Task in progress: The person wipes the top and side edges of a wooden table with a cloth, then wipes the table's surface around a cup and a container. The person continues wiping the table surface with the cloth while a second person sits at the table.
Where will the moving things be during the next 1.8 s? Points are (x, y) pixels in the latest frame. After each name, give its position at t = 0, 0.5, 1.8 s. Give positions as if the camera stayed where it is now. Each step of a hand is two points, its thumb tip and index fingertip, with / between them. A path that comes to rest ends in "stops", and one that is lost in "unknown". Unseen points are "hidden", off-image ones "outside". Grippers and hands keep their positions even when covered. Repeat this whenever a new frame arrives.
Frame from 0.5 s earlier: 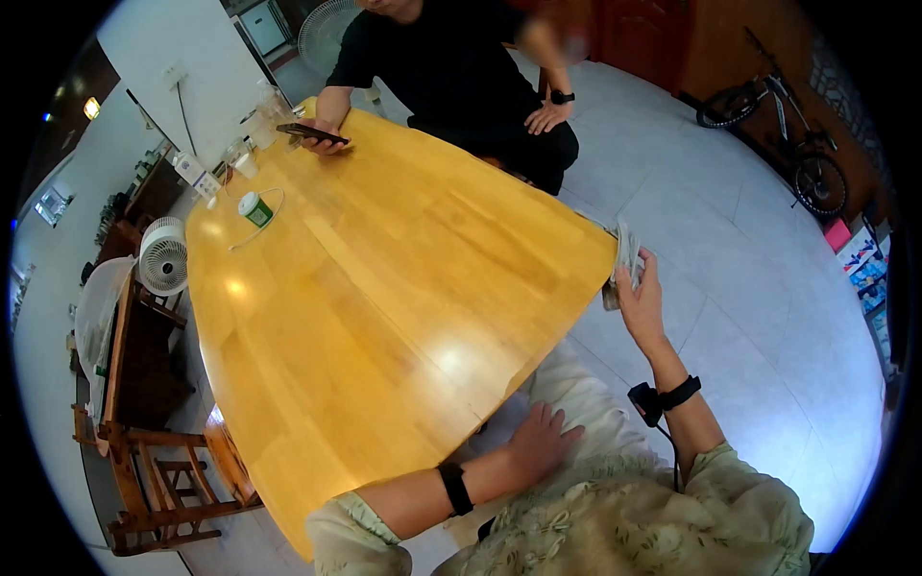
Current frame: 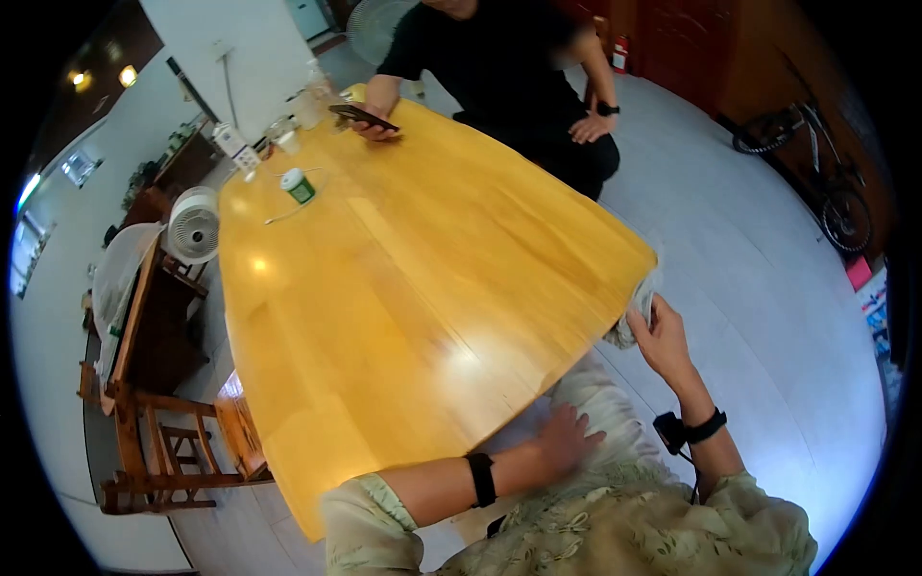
gray striped cleaning cloth: (634, 314) (554, 387) (338, 270)
left hand: (568, 462)/(600, 428) (578, 451)/(596, 438) (582, 446)/(604, 425)
right hand: (632, 305)/(636, 296) (543, 412)/(565, 397) (489, 136)/(439, 149)

